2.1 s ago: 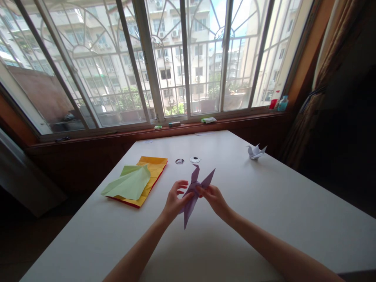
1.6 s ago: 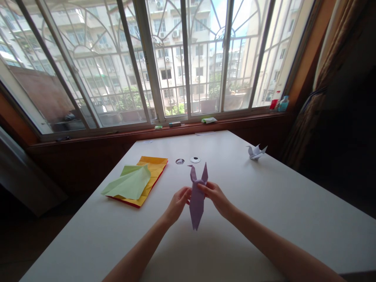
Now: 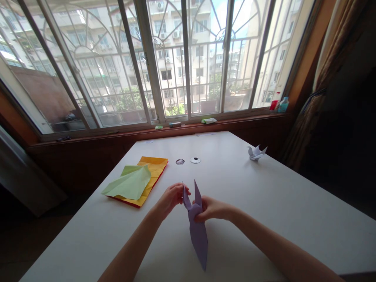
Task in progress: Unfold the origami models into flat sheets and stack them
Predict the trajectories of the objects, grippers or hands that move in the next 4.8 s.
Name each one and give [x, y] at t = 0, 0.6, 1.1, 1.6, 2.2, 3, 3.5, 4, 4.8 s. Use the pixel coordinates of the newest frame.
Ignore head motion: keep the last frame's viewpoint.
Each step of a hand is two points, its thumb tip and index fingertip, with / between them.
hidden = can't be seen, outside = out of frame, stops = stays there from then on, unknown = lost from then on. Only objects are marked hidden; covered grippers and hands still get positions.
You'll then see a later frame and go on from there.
purple origami crane: [196, 219] [196, 212] [198, 207] [201, 211] [185, 194] [181, 192] [188, 198] [182, 198] [188, 204]
left hand: [185, 185]/[188, 191] [190, 194]/[193, 187] [189, 192]/[193, 185] [193, 204]/[195, 188] [184, 187]/[180, 183] [181, 186]/[181, 185] unknown
right hand: [196, 222]/[197, 216] [194, 212]/[191, 207] [197, 188]/[189, 188] [198, 191]/[199, 194] [198, 197]/[197, 189] [196, 192]/[197, 188] [199, 194]/[197, 195] [195, 195]/[196, 198] [194, 195]/[194, 196]

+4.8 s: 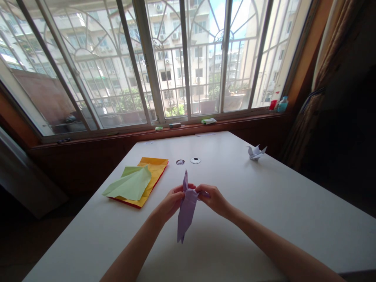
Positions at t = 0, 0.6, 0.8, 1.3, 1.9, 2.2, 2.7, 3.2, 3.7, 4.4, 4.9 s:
purple origami crane: [188, 204] [188, 199] [187, 199] [188, 199] [194, 192] [193, 187] [192, 193] [192, 194] [191, 187] [195, 181] [195, 181]
left hand: [190, 193]/[194, 187] [188, 188]/[187, 185] [188, 188]/[187, 186] [188, 188]/[186, 185] [186, 186]/[185, 186] [185, 185]/[181, 186] [186, 186]/[183, 182] [186, 186]/[182, 181] [186, 185]/[183, 181] [187, 185]/[187, 188] [190, 189]/[186, 184]
right hand: [194, 195]/[194, 196] [198, 192]/[197, 193] [199, 192]/[196, 192] [195, 196]/[193, 194] [200, 192]/[199, 189] [201, 188]/[199, 187] [198, 195]/[197, 192] [199, 193]/[196, 192] [200, 189]/[199, 189] [201, 184]/[199, 187] [198, 186]/[197, 187]

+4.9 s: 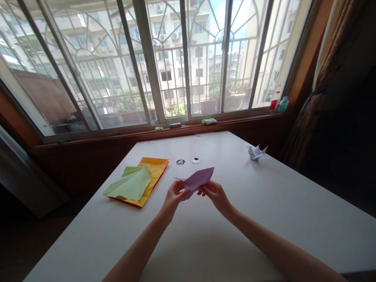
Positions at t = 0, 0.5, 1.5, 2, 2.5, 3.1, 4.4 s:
purple origami crane: [196, 181] [194, 190] [199, 188] [195, 184] [198, 192] [195, 204] [195, 194]
left hand: [190, 189]/[187, 184] [186, 191]/[187, 183] [190, 190]/[190, 194] [187, 188]/[187, 191] [188, 190]/[189, 187] [186, 191]/[188, 193] [190, 191]/[188, 193]
right hand: [199, 186]/[197, 187] [198, 196]/[197, 192] [199, 183]/[200, 180] [199, 183]/[201, 182] [199, 183]/[199, 182] [197, 190]/[199, 188] [200, 187]/[199, 186]

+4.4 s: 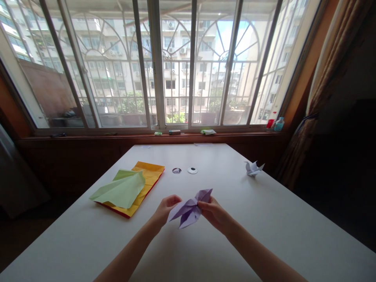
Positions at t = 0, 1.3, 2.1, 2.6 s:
left hand: [186, 204]/[183, 206] [188, 207]/[187, 199] [189, 214]/[189, 197] [185, 206]/[185, 199]

